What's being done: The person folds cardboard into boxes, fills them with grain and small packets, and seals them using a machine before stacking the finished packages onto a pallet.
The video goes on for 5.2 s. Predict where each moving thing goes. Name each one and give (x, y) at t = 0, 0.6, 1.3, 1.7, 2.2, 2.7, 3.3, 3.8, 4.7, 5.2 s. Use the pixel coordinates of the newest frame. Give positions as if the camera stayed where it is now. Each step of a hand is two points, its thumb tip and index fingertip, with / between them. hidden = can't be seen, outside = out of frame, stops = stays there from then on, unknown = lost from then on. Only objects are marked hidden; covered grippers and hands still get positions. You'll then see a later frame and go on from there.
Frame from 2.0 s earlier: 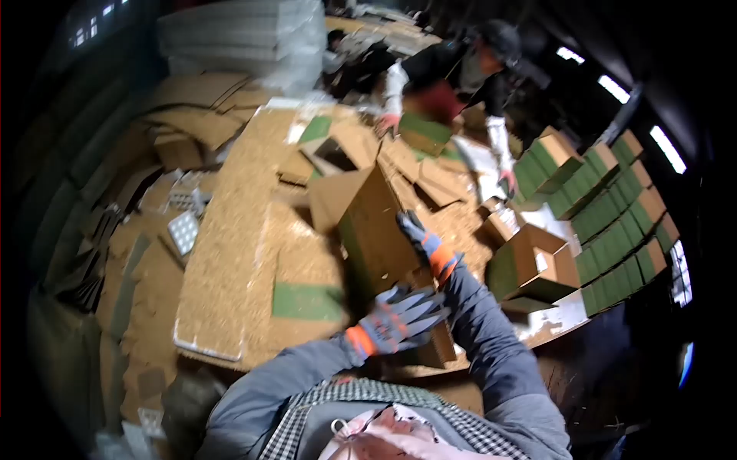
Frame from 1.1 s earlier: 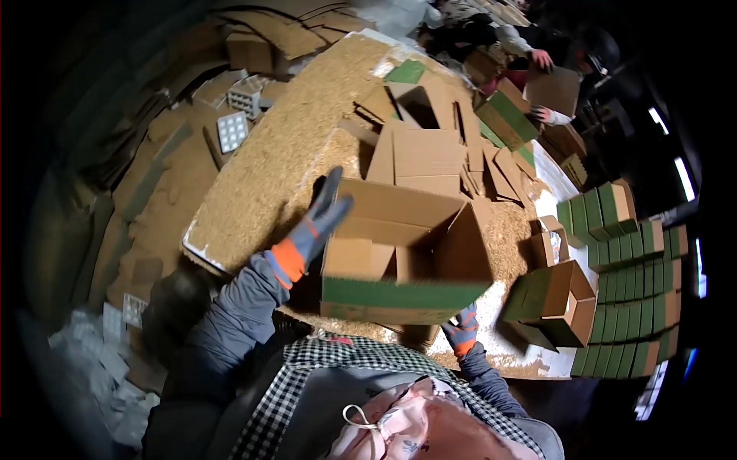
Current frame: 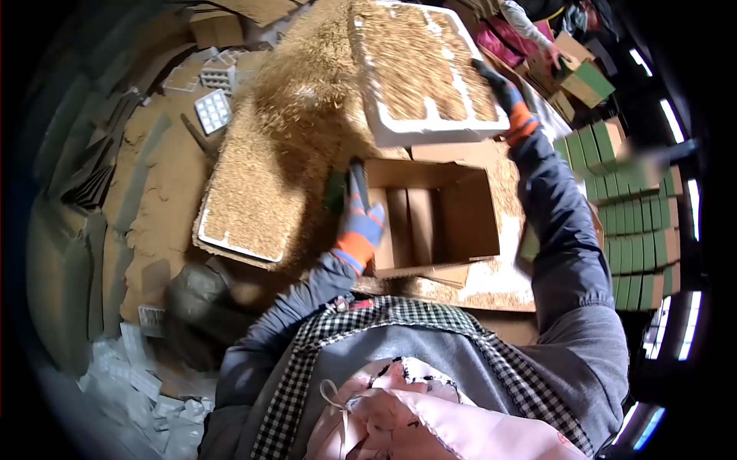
green and brown cardboard box: (428, 219) (420, 221) (418, 229) (418, 229) (418, 229) (418, 229) (418, 229) (495, 225) (591, 239) (591, 239)
green and brown cardboard box: (469, 225) (469, 225) (469, 225) (469, 225) (469, 225) (469, 225) (469, 225) (469, 225) (469, 225) (401, 223)
foam tray filled with grain: (426, 71) (415, 226) (415, 229) (415, 229) (415, 229) (415, 229) hidden hidden hidden hidden
brown cardboard sheet: (439, 113) (439, 113) (439, 113) (438, 126) (506, 74) (416, 224) (419, 231) (419, 231) hidden hidden
small colorful packet: hidden hidden hidden hidden hidden hidden (573, 164) (453, 236) hidden hidden
small carton of packets: (560, 181) (560, 181) (570, 183) (548, 168) (523, 167) stops
left hand: (375, 203)/(352, 170) (355, 193)/(349, 174) (489, 189)/(493, 168) (437, 114)/(427, 71) (488, 72)/(495, 61) (373, 232)/(383, 227) (326, 214)/(320, 196) (465, 218)/(465, 216) (496, 232)/(498, 208) (338, 218)/(325, 208)
right hand: (476, 69)/(466, 64) (435, 185)/(415, 172) (546, 152)/(565, 152) (522, 161)/(540, 157) (535, 164)/(533, 158) (527, 165)/(525, 160) (565, 171)/(571, 159) (559, 246)/(553, 234) (590, 284)/(594, 276) (394, 270)/(377, 253)

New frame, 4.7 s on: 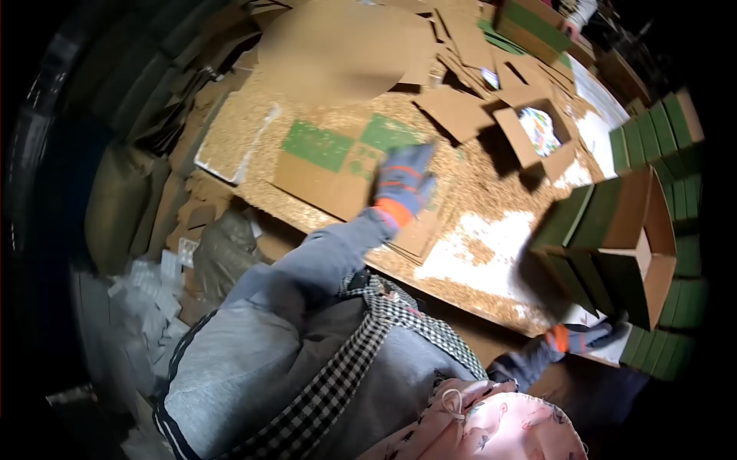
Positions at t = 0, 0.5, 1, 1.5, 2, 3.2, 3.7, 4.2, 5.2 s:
green and brown cardboard box: (351, 178) (328, 161) (362, 113) (362, 115) (397, 163) (407, 186) (373, 186) (367, 199) (387, 179)
foam tray filled with grain: (236, 140) (236, 140) (236, 140) (236, 140) (236, 140) (357, 34) (369, 183) (366, 194) hidden
brown cardboard sheet: (385, 54) (385, 54) (385, 54) (385, 54) (385, 54) (385, 54) (385, 54) (392, 66) (377, 176)
small colorful packet: hidden hidden hidden hidden hidden hidden hidden (542, 126) (386, 179)
left hand: (431, 179)/(425, 143) (271, 149)/(271, 144) (353, 216)/(390, 179) (357, 92)/(360, 69) (271, 94)/(290, 86) (314, 121)/(315, 110) (306, 118)/(306, 104) (359, 66)/(334, 51) (309, 172)/(312, 164)
right hand: (603, 310)/(616, 299) (309, 204)/(292, 182) (377, 78)/(380, 55) (388, 151)/(414, 127) (437, 215)/(440, 192) (378, 4)/outside (394, 190)/(413, 183) (526, 124)/(536, 126) (452, 212)/(456, 201)

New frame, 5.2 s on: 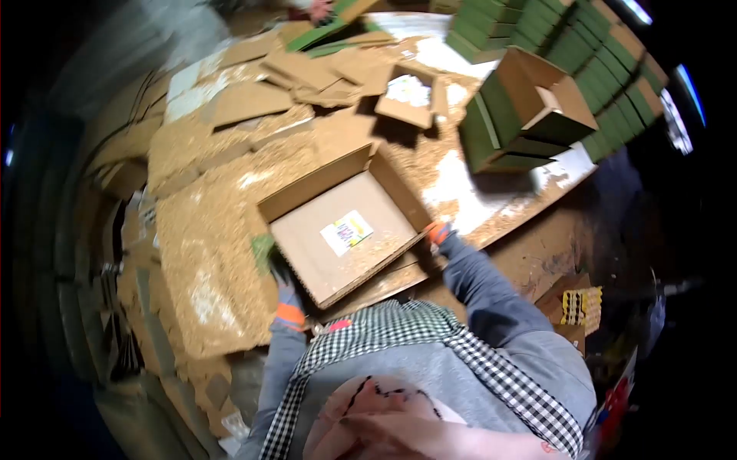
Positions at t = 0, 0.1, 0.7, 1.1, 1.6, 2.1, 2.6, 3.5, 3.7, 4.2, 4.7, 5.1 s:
green and brown cardboard box: (346, 227) (349, 215) (553, 83) stops
green and brown cardboard box: (308, 218) (308, 218) (308, 218) (336, 234) (334, 221) (309, 142) (331, 141) (324, 218) (320, 211) (303, 227) (317, 228) (259, 234)
foam tray filled with grain: hidden hidden hidden hidden hidden hidden hidden (255, 119) (255, 119) (279, 129) (251, 75) (280, 208)
left hand: (287, 277)/(280, 269) (297, 261)/(293, 253) (507, 90)/(504, 91) (300, 255)/(261, 256) (264, 266)/(252, 249) (398, 246)/(397, 198) (400, 207)/(383, 169) (259, 264)/(235, 235) (223, 218)/(193, 202) (238, 246)/(210, 222) (249, 243)/(222, 236) (223, 213)/(244, 205)
right hand: (417, 203)/(410, 193) (441, 192)/(429, 186) (589, 130)/(583, 123) (469, 170)/(465, 148) (326, 295)/(290, 272) (305, 135)/(285, 135) (307, 121)/(304, 111) (345, 184)/(349, 165) (381, 215)/(375, 188) (300, 112)/(305, 105) (293, 52)/(293, 55) (314, 134)/(298, 135)

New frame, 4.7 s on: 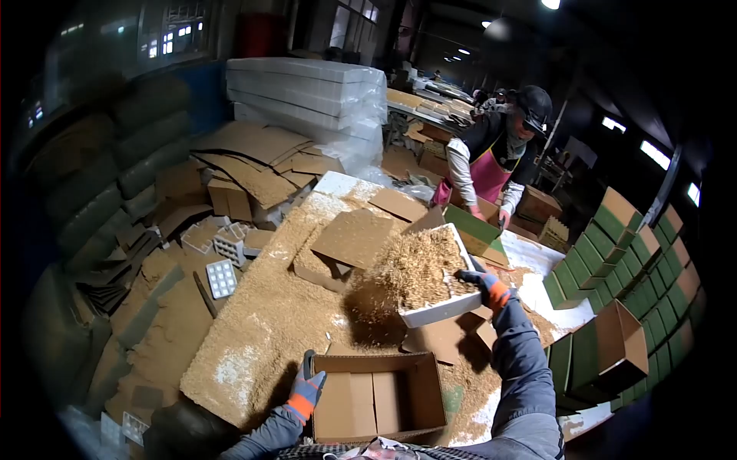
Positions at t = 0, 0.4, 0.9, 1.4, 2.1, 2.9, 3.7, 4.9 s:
green and brown cardboard box: (561, 366) (561, 366) (561, 366) (561, 366) (561, 366) (561, 366) (561, 366) (612, 360)
green and brown cardboard box: (607, 351) (607, 351) (607, 351) (607, 351) (607, 351) (607, 351) (607, 351) (629, 350)
green and brown cardboard box: (378, 397) (336, 376) (381, 405) (382, 404) (382, 404) (382, 404) (663, 331) (651, 333)
foam tray filled with grain: (432, 276) (405, 393) (371, 408) (369, 407) (369, 407) hidden hidden hidden
brown cardboard sheet: (435, 340) (435, 340) (435, 340) (437, 335) (424, 348) (380, 413) hidden hidden
small colorful packet: hidden hidden hidden hidden (533, 331) (385, 437) hidden hidden
stack of green boxes: (533, 378) (533, 378) (533, 378) (533, 378) (533, 378) (533, 378) (533, 378) (600, 370)
left hand: (324, 374)/(303, 351) (331, 347)/(349, 352) (334, 364)/(326, 345) (417, 338)/(397, 313) (382, 355)/(402, 346) (303, 384)/(305, 367) (640, 315)/(640, 325) (593, 365)/(595, 367)
right hand: (463, 274)/(458, 271) (456, 359)/(437, 345) (402, 382)/(389, 372) (504, 334)/(509, 329) (532, 341)/(538, 326) (487, 370)/(480, 354) (673, 352)/(673, 344) (619, 397)/(618, 395)

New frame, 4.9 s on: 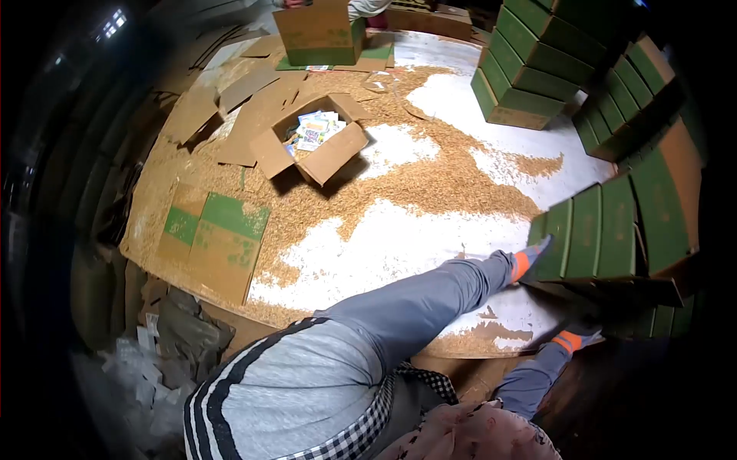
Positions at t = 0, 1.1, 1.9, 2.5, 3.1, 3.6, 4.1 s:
green and brown cardboard box: (585, 236) (611, 268) stops
green and brown cardboard box: (618, 230) (639, 265) stops
green and brown cardboard box: (664, 213) (687, 250) stops
small carton of packets: (313, 138) (310, 135) (222, 246) (225, 369) hidden hidden hidden
stack of green boxes: (553, 245) (582, 271) stops
left hand: (533, 228)/(547, 235) (309, 142)/(276, 155) (198, 286)/(200, 279) (205, 385)/(200, 378) (283, 389)/(286, 387) (208, 364)/(209, 361) (190, 273)/(188, 278)
right hand: (596, 323)/(599, 316) (323, 116)/(324, 106) (253, 214)/(259, 185) (246, 376)/(248, 374) (279, 291)/(281, 292) (239, 347)/(237, 343) (216, 217)/(232, 189)

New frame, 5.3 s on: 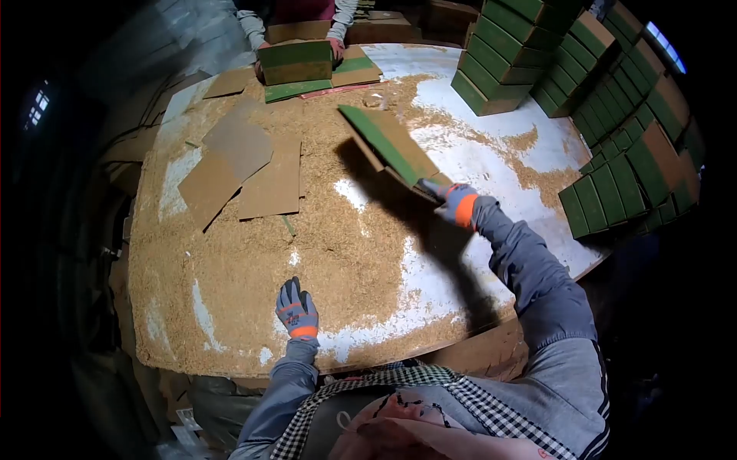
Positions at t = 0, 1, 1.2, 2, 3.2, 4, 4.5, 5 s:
flattened green and brown box: (391, 149) (444, 168) (441, 176) (444, 188) outside (464, 294) (334, 324) (570, 235)
red plastic strap: (340, 90) (340, 90) (340, 93) (196, 134) outside hidden hidden hidden
left hand: (306, 296)/(294, 280) (317, 93)/(314, 81) (338, 106)/(333, 99) (164, 141)/(169, 136) outside (249, 418)/(234, 411) (253, 350)/(242, 364) (256, 348)/(244, 364)
right hand: (443, 211)/(432, 181) (476, 222)/(478, 217) (476, 225)/(478, 220) (476, 225)/(477, 222) outside (516, 321)/(526, 291) (328, 305)/(332, 258) (569, 245)/(579, 222)

